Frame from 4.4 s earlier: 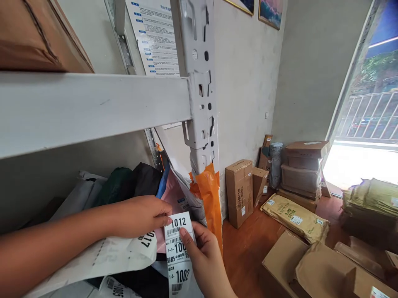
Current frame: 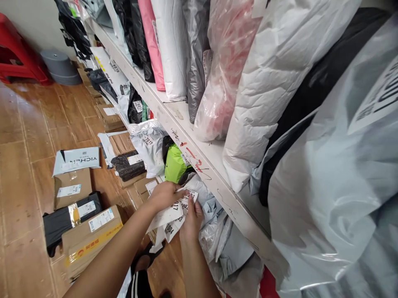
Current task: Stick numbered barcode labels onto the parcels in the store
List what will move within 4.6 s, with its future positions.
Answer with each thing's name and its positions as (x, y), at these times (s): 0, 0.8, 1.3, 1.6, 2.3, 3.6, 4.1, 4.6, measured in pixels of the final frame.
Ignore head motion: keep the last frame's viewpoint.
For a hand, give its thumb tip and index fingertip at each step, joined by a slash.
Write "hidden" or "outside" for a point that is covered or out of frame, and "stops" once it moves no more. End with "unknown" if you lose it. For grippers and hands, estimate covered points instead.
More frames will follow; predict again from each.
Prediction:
strip of numbered barcode labels: (174, 215) (177, 217) (179, 225) (180, 235) (163, 237) (171, 220) (176, 219) (179, 296)
barcode label 1001: (190, 196) (195, 199) (196, 203) (196, 207) (190, 196) stops
light blue-grey mailer parcel: (210, 209) (210, 209) (210, 209) (210, 209) (210, 209) (217, 230) hidden hidden
left hand: (190, 190)/(177, 201) (189, 188)/(180, 194) (192, 201)/(188, 198) (191, 210)/(185, 214) (180, 215)/(161, 226) (188, 190)/(176, 198) (189, 197)/(173, 208) (178, 247)/(165, 268)

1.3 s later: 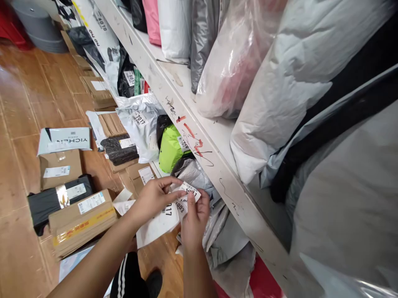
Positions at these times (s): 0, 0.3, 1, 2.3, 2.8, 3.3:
strip of numbered barcode labels: (169, 215) (170, 227) (150, 228) (162, 209) (167, 208) (164, 291)
barcode label 1001: (190, 192) (190, 197) (185, 184) stops
light blue-grey mailer parcel: (207, 200) (207, 200) (207, 200) (211, 222) hidden hidden
left hand: (186, 190)/(181, 186) (184, 200)/(177, 203) (171, 205)/(149, 215) (183, 178)/(168, 185) (183, 185)/(165, 197) (166, 239)/(151, 260)
right hand: (193, 193)/(194, 190) (193, 200)/(194, 195) (186, 180)/(185, 183) (225, 221)/(223, 214) unknown

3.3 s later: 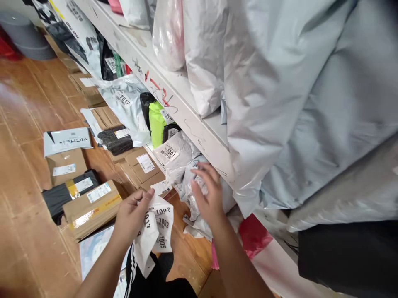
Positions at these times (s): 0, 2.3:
strip of numbered barcode labels: (154, 228) (187, 206)
left hand: (154, 190)/(142, 209) (189, 178)/(188, 155)

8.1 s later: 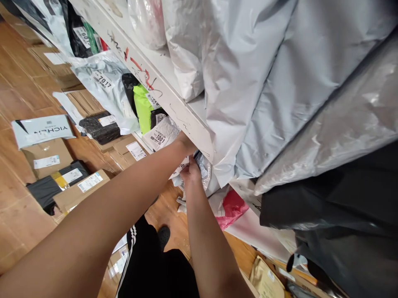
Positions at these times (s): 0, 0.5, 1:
strip of numbered barcode labels: (179, 171) (177, 179) (180, 193)
right hand: (191, 152)/(186, 152) (180, 163)/(179, 164) (174, 197)/(176, 186)

